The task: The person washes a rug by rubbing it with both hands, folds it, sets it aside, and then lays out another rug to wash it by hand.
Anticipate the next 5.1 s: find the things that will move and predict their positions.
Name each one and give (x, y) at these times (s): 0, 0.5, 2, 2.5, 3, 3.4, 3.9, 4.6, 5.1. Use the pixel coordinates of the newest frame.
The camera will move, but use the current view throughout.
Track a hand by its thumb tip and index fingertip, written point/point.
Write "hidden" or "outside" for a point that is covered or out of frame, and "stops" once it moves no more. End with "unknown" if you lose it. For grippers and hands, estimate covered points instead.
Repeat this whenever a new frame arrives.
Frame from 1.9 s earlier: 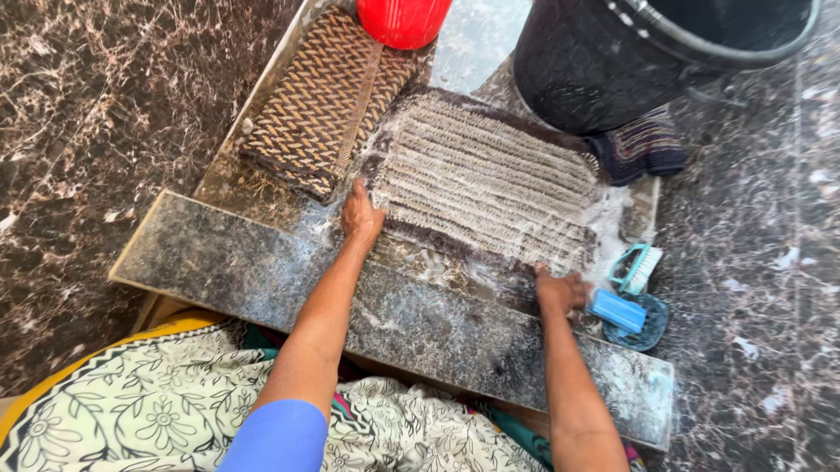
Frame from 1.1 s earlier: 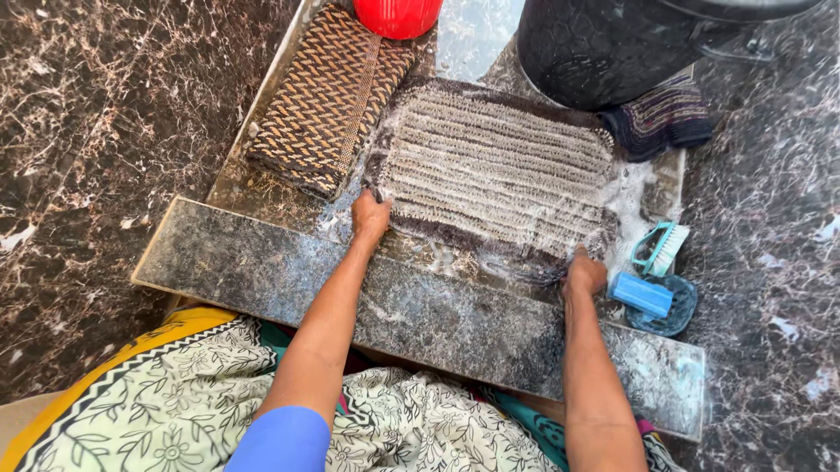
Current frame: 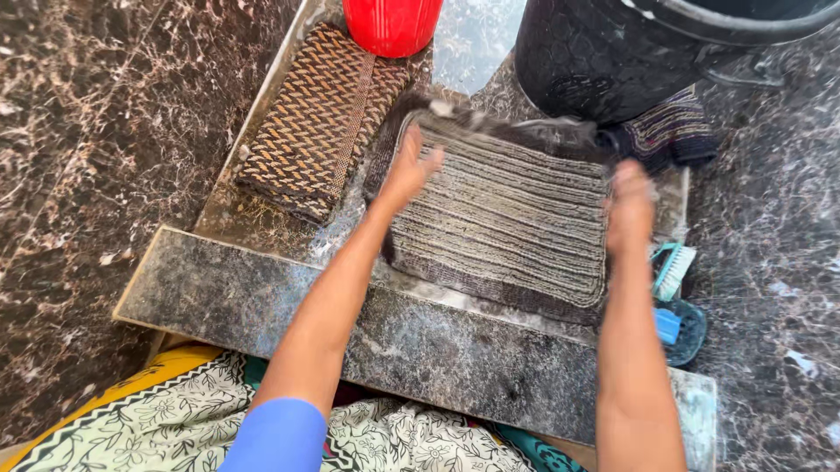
striped beige rug with dark border: (499, 210) (506, 193) stops
left hand: (440, 150)/(413, 126) (438, 223)/(412, 182) (422, 206)/(406, 172) (419, 215)/(408, 178) (413, 205)/(411, 176) (413, 205)/(410, 176) (409, 204)/(409, 177) (406, 203)/(391, 168) (408, 201)/(394, 167)
right hand: (628, 173)/(623, 169) (478, 214)/(506, 193) unknown

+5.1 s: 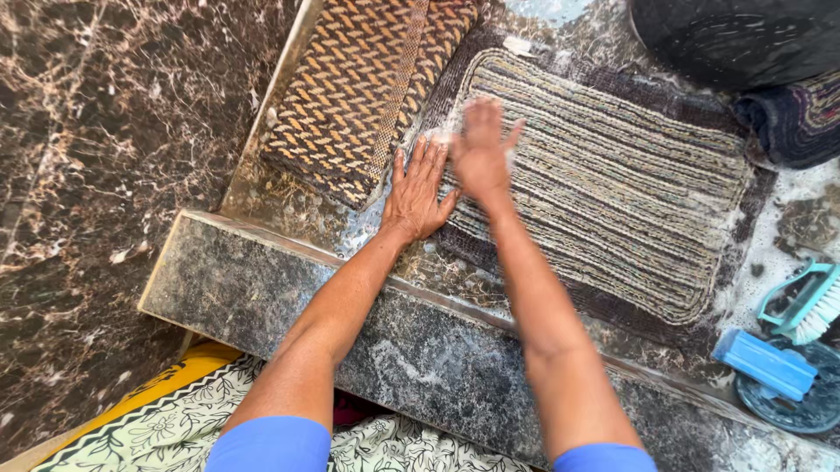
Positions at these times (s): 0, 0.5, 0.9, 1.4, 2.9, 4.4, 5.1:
left hand: (456, 189)/(441, 144) (457, 191)/(442, 147) (587, 287)/(582, 234) (441, 193)/(435, 150) (501, 116)/(465, 74) (456, 191)/(440, 149) (456, 194)/(438, 154)
right hand: (456, 137)/(473, 107) (628, 237)/(676, 218) (627, 236)/(674, 218) (627, 235)/(674, 217) (630, 236)/(678, 218) (633, 242)/(677, 216) (550, 142)/(563, 115)

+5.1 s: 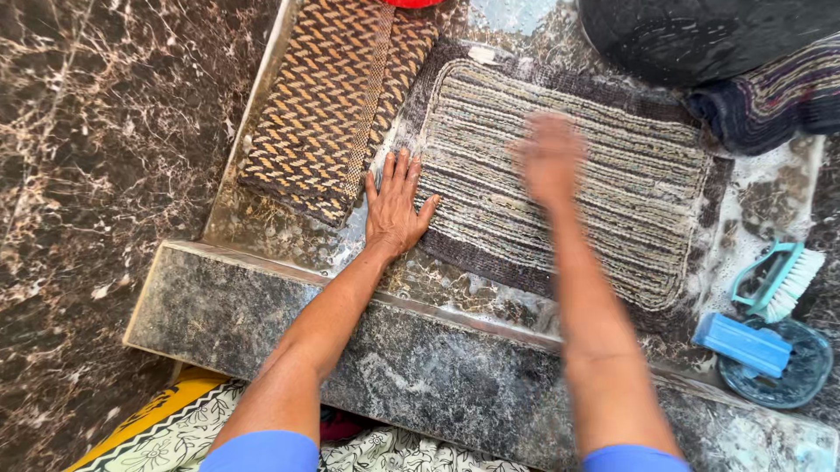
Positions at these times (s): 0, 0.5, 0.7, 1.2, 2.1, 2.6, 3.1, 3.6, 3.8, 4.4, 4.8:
left hand: (435, 197)/(415, 160) (436, 198)/(415, 160) (433, 199)/(412, 160) (438, 199)/(418, 160) (433, 223)/(421, 173) (434, 212)/(427, 166) (433, 212)/(428, 168) (421, 202)/(422, 163) stops
right hand: (521, 141)/(532, 115) (489, 123)/(522, 90) (436, 127)/(449, 94) (670, 170)/(704, 153) (594, 237)/(624, 209) (452, 227)/(474, 193) (641, 246)/(680, 232) (438, 197)/(446, 168) (610, 181)/(644, 163) (472, 222)/(488, 189) (627, 240)/(668, 230)

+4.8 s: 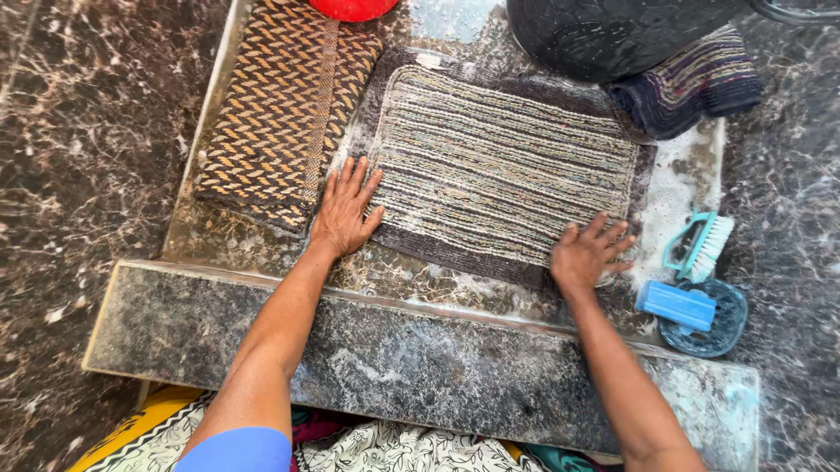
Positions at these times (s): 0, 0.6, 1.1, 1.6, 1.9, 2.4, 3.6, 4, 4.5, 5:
left hand: (381, 206)/(378, 169) (507, 241)/(487, 196) (376, 192)/(357, 158) (516, 242)/(516, 200) (413, 152)/(386, 119) (408, 160)/(383, 125) (394, 206)/(375, 171) stops
right hand: (574, 224)/(609, 211) (569, 219)/(602, 204) (569, 218)/(601, 203) (571, 214)/(602, 199) (567, 216)/(597, 202) (567, 220)/(597, 201) (569, 221)/(597, 202) (499, 206)/(542, 189) (544, 209)/(580, 182) (404, 219)/(430, 184)

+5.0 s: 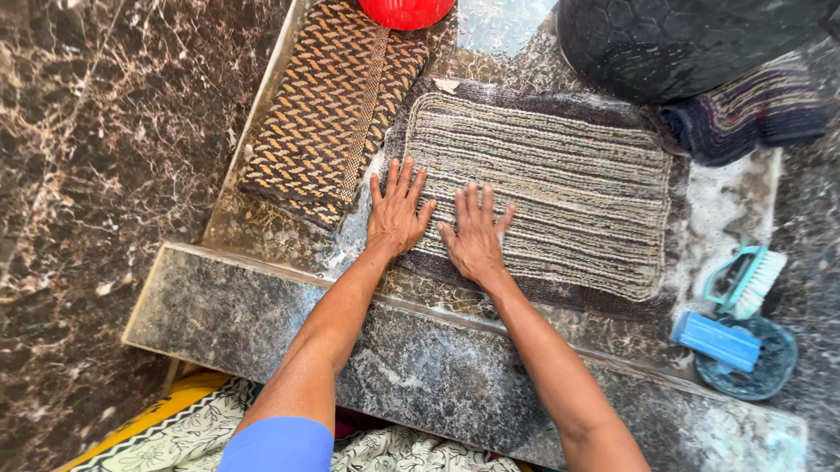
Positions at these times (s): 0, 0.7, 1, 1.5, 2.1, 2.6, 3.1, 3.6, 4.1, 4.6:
left hand: (433, 200)/(423, 167) (433, 197)/(423, 164) (431, 196)/(421, 163) (434, 197)/(425, 164) (430, 193)/(424, 163) (436, 187)/(409, 150) (570, 229)/(555, 186) (462, 169)/(448, 135) (452, 214)/(440, 176) (450, 212)/(440, 176)
right hand: (445, 219)/(473, 186) (542, 221)/(578, 202) (454, 242)/(466, 204) (615, 245)/(650, 232) (501, 203)/(527, 168) (602, 240)/(632, 224) (605, 236)/(635, 218) (606, 234)/(635, 216) (601, 238)/(632, 221) (582, 235)/(606, 213)

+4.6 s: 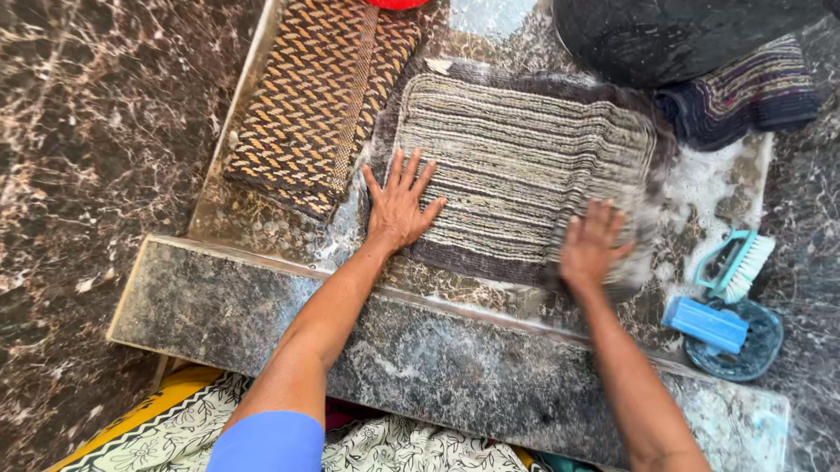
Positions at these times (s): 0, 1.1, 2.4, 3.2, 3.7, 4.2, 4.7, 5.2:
striped beige rug with dark border: (517, 174) (532, 186) stops
left hand: (443, 199)/(432, 163) (440, 194)/(427, 159) (451, 154)/(412, 110) (441, 112)/(424, 76) (432, 199)/(413, 157) (429, 197)/(411, 157) stops
right hand: (574, 220)/(598, 199) (593, 234)/(625, 212) (596, 230)/(627, 223) (599, 229)/(627, 224) (575, 211)/(620, 204) (585, 133)/(593, 120) (435, 144)/(452, 113) (618, 183)/(647, 164)

